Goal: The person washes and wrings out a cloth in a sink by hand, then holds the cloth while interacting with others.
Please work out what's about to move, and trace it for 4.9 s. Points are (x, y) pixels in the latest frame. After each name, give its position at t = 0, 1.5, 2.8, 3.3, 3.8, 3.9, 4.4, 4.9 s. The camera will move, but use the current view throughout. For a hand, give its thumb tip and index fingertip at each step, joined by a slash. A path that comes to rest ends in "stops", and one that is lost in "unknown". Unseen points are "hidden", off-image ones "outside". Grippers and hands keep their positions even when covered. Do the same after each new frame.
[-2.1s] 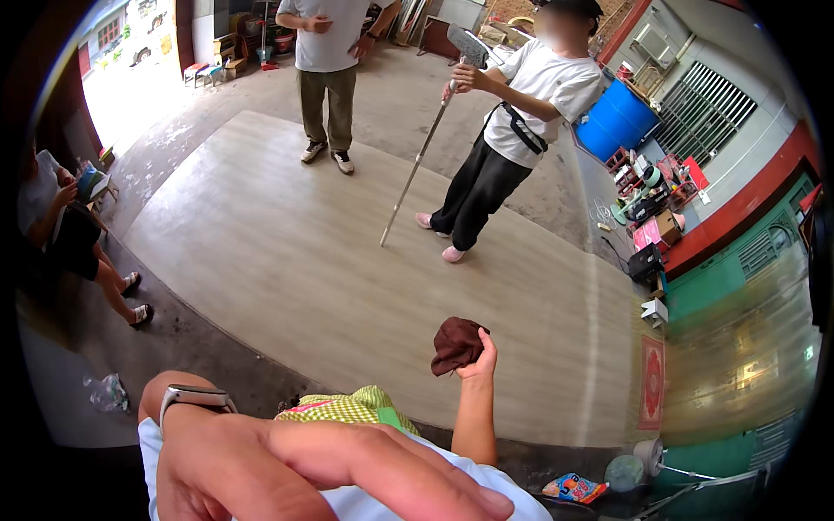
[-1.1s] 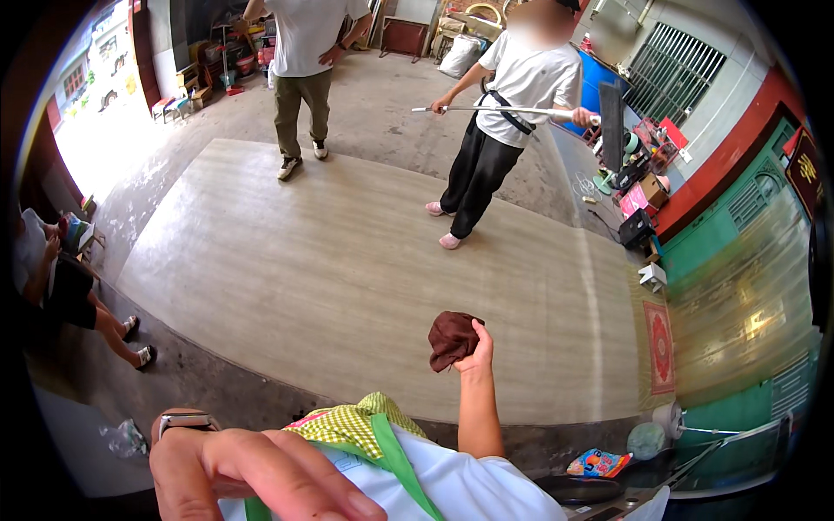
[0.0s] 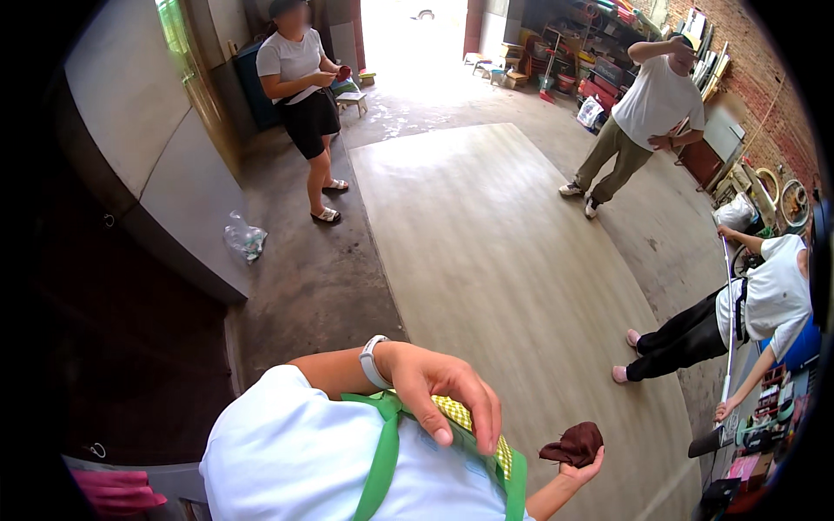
dark brown cloth: (577, 444) (571, 434) (563, 364) (535, 384) (530, 417) (532, 417) (517, 430) (531, 417)
right hand: (607, 443)/(597, 432) (602, 430)/(591, 420) (588, 343)/(573, 336) (566, 364)/(549, 356) (559, 398)/(543, 389) (561, 400)/(545, 391) (542, 408)/(527, 401) (563, 393)/(548, 383)

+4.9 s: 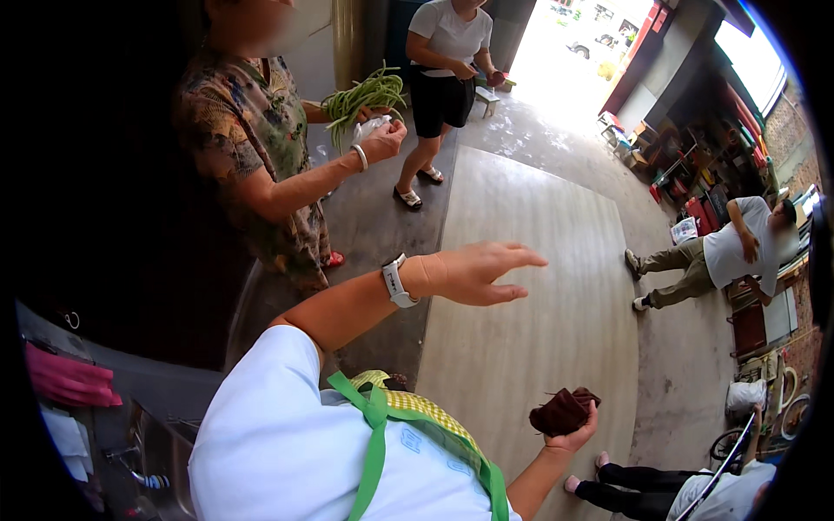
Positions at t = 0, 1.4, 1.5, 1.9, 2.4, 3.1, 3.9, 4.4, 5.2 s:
dark brown cloth: (563, 412) (530, 426) (530, 423) (523, 414) (501, 461) (479, 502) outside outside (587, 496)
left hand: (525, 292)/(546, 260) (542, 253)/(550, 186) (537, 243)/(537, 172) (496, 284)/(504, 252) (349, 359)/(350, 361) (422, 378)/(425, 376) (368, 367)/(369, 368) (362, 382)/(363, 381) (521, 409)/(522, 407)
right hand: (596, 402)/(589, 390) (556, 413)/(547, 406) (555, 411)/(546, 404) (551, 402)/(542, 396) (454, 517)/(448, 519) (492, 512)/(484, 497) outside/(438, 519) outside (609, 492)/(598, 487)

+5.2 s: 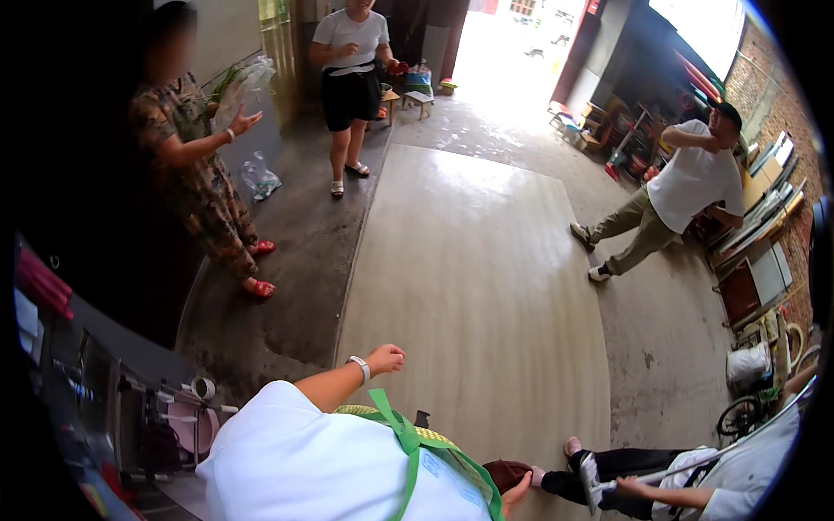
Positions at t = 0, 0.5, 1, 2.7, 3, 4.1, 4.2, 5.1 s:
dark brown cloth: (506, 474) (504, 460) (492, 480) outside outside (502, 515) (501, 514) (501, 505)
left hand: (401, 355)/(405, 355) (341, 449)/(342, 445) outside outside outside outside outside outside
right hand: (537, 469)/(523, 464) (522, 442)/(511, 443) (503, 467)/(498, 464) (528, 516)/(523, 515) (522, 515)/(518, 514) (514, 500)/(510, 497) (513, 500)/(509, 497) (504, 494)/(499, 492)

